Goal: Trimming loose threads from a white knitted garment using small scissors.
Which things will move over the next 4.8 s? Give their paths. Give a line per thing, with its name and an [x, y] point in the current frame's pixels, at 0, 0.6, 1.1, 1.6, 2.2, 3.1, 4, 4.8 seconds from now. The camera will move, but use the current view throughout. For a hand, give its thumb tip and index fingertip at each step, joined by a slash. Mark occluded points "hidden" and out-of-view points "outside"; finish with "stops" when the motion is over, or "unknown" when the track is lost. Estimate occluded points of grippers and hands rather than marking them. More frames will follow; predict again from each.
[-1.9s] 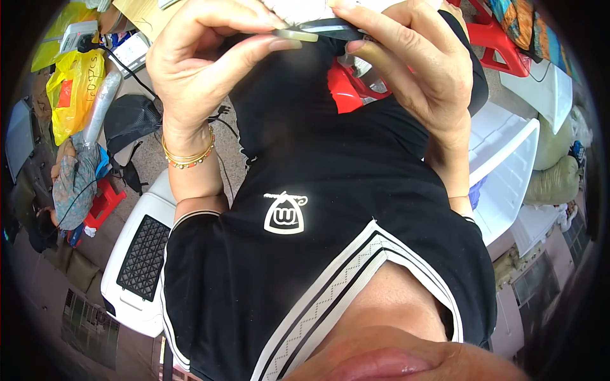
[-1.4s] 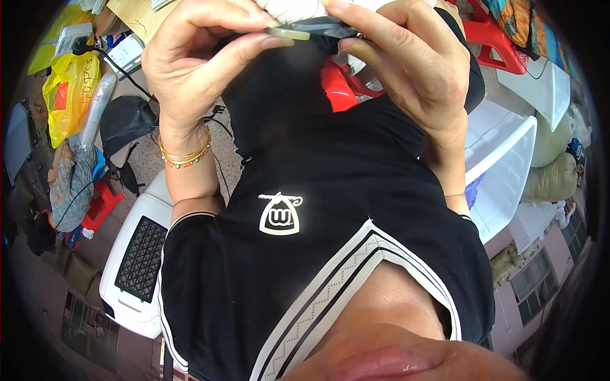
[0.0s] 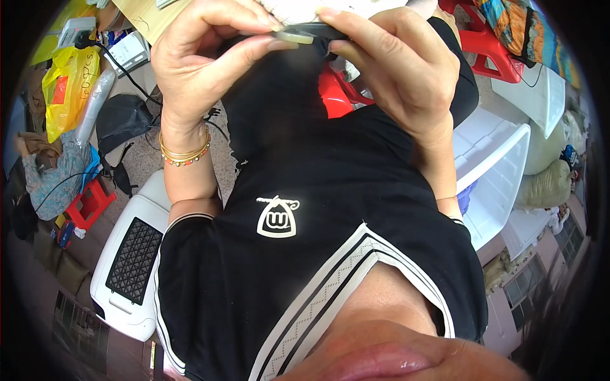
small black thread snips: [322, 31] [341, 20] outside [380, 23] [360, 18] [329, 35] [322, 39] [356, 43]
white knitted garment with buttons: [297, 9] outside outside [300, 4] outside [270, 5] [264, 8] outside
left hand: [254, 40]/[249, 27] [219, 37]/[213, 24] [263, 31]/outside [272, 41]/[293, 12] [281, 35]/[284, 19] [256, 36]/[266, 21] [255, 43]/[255, 23] [199, 75]/[198, 53]
right hand: [340, 52]/[332, 5] [341, 39]/outside outside [377, 16]/outside [362, 24]/outside [346, 65]/[333, 15] [338, 68]/[326, 17] [350, 64]/[353, 24]

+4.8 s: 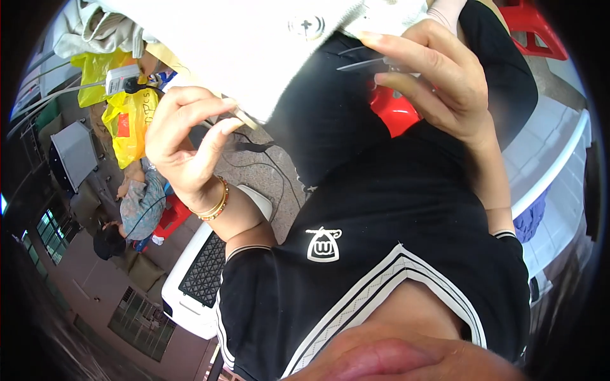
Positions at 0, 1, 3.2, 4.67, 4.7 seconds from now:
small black thread snips: [381, 59] [334, 27] [336, 46] [378, 43] [376, 42]
white knitted garment with buttons: [248, 33] [240, 18] [262, 20] [245, 11] [246, 11]
left hand: [238, 122]/[229, 104] [301, 70]/[294, 56] [290, 60]/[274, 44] [224, 38]/[226, 21] [226, 37]/[231, 20]
right hand: [384, 83]/[366, 40] [349, 48]/[333, 3] [356, 68]/[331, 14] [377, 66]/[363, 27] [373, 62]/[358, 23]

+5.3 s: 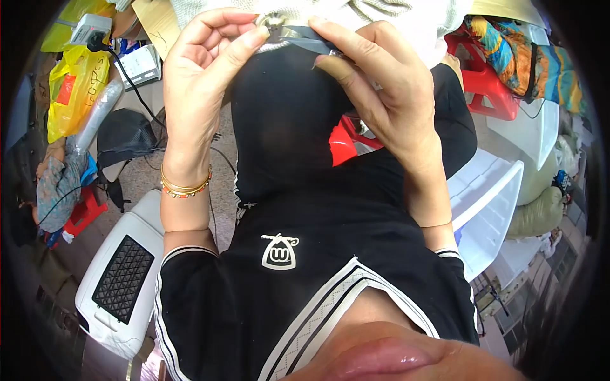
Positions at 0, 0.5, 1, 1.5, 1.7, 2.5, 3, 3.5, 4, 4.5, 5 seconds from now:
small black thread snips: [316, 41] [315, 35] [305, 36] [335, 37] [316, 42] [311, 49] [310, 48] [304, 46] [307, 45] [307, 42] [412, 20]
white knitted garment with buttons: [310, 11] [304, 12] [310, 14] [279, 20] [280, 21] [273, 23] [267, 23] [264, 23] [265, 23] [267, 19] outside
left hand: [252, 35]/[251, 10] [245, 35]/[250, 14] [245, 41]/[241, 18] [258, 53]/[253, 32] [257, 56]/[242, 36] [254, 58]/[238, 45] [255, 58]/[245, 44] [260, 59]/[250, 44] [261, 59]/[251, 45] [263, 57]/[250, 36] [273, 103]/[252, 76]
right hand: [325, 67]/[318, 26] [332, 59]/[319, 21] [324, 56]/[315, 11] [341, 61]/[334, 10] [334, 66]/[320, 13] [326, 73]/[314, 21] [330, 72]/[312, 21] [333, 62]/[306, 18] [343, 66]/[320, 19] [335, 54]/[321, 19] [378, 3]/[363, 6]

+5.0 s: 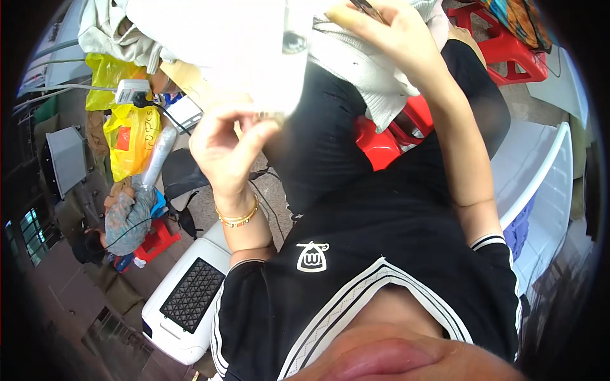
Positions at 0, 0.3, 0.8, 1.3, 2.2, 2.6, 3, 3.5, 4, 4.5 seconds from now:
small black thread snips: [368, 11] hidden hidden hidden [358, 119] [342, 131] [338, 135] [341, 135] [337, 136] [334, 139]
white knitted garment with buttons: [248, 38] [258, 86] [268, 107] [282, 100] [276, 107] [279, 110] stops
left hand: [277, 124]/[255, 108] [288, 227]/[268, 193] [253, 150]/[244, 139] [310, 140]/[300, 127] [305, 139]/[304, 128] [299, 140]/[296, 133] [298, 141]/[296, 132] [300, 141]/[296, 133] [300, 141]/[297, 135] [299, 143]/[302, 138]
right hand: [328, 13]/[326, 19] [303, 37]/[304, 43] [318, 96]/[320, 71] [354, 95]/[366, 81] [356, 140]/[352, 100] [351, 146]/[344, 112] [348, 147]/[341, 116] [349, 145]/[345, 119] [347, 147]/[342, 121] [344, 151]/[338, 121]

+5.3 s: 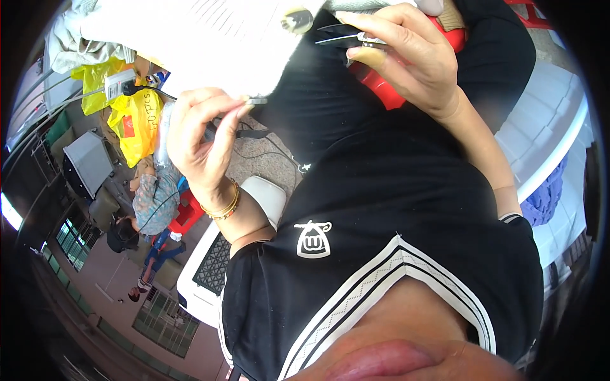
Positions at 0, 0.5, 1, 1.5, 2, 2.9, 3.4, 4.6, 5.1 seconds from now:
small black thread snips: [357, 37] [284, 84] [272, 87] [331, 39] [361, 21] [345, 43] [388, 56] [328, 48] [349, 44]
white knitted garment with buttons: [224, 33] [228, 67] [226, 77] [221, 46] outside [219, 11] [261, 14] [220, 17] [221, 16]
left hand: [243, 106]/[235, 97] [246, 103]/[244, 94] [250, 103]/[244, 95] [251, 107]/[239, 98] [289, 27]/[269, 11] [283, 56]/[278, 37] [319, 67]/[318, 50] [281, 62]/[276, 46] [279, 61]/[275, 46]
right hand: [352, 59]/[344, 8] [289, 77]/[270, 63] [286, 84]/[261, 73] [336, 62]/[321, 14] [363, 40]/outside [356, 63]/[343, 21] [392, 77]/[392, 33] [344, 65]/[330, 24] [360, 62]/[351, 21]

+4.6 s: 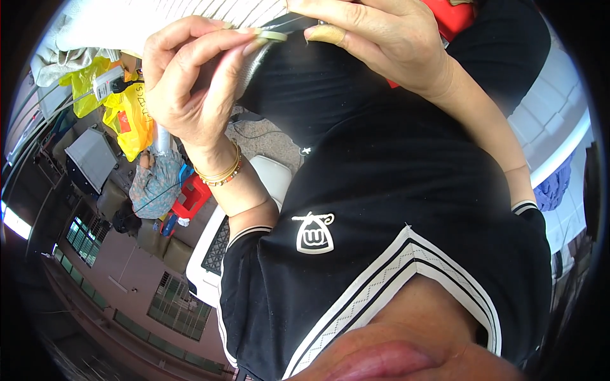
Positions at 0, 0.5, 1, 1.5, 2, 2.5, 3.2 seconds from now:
small black thread snips: [297, 23] [324, 16] [316, 16] [312, 1] outside outside outside
white knitted garment with buttons: [176, 11] [177, 10] [176, 8] [168, 15] [143, 4] [147, 8] [174, 8]
left hand: [251, 45]/[240, 29] [249, 44]/[239, 29] [248, 43]/[238, 29] [282, 54]/[248, 20] [178, 10]/outside [179, 32]/[175, 3] [219, 18]/outside
right hand: [321, 40]/outside [340, 35]/outside [333, 37]/outside [309, 10]/outside [313, 5]/outside outside outside

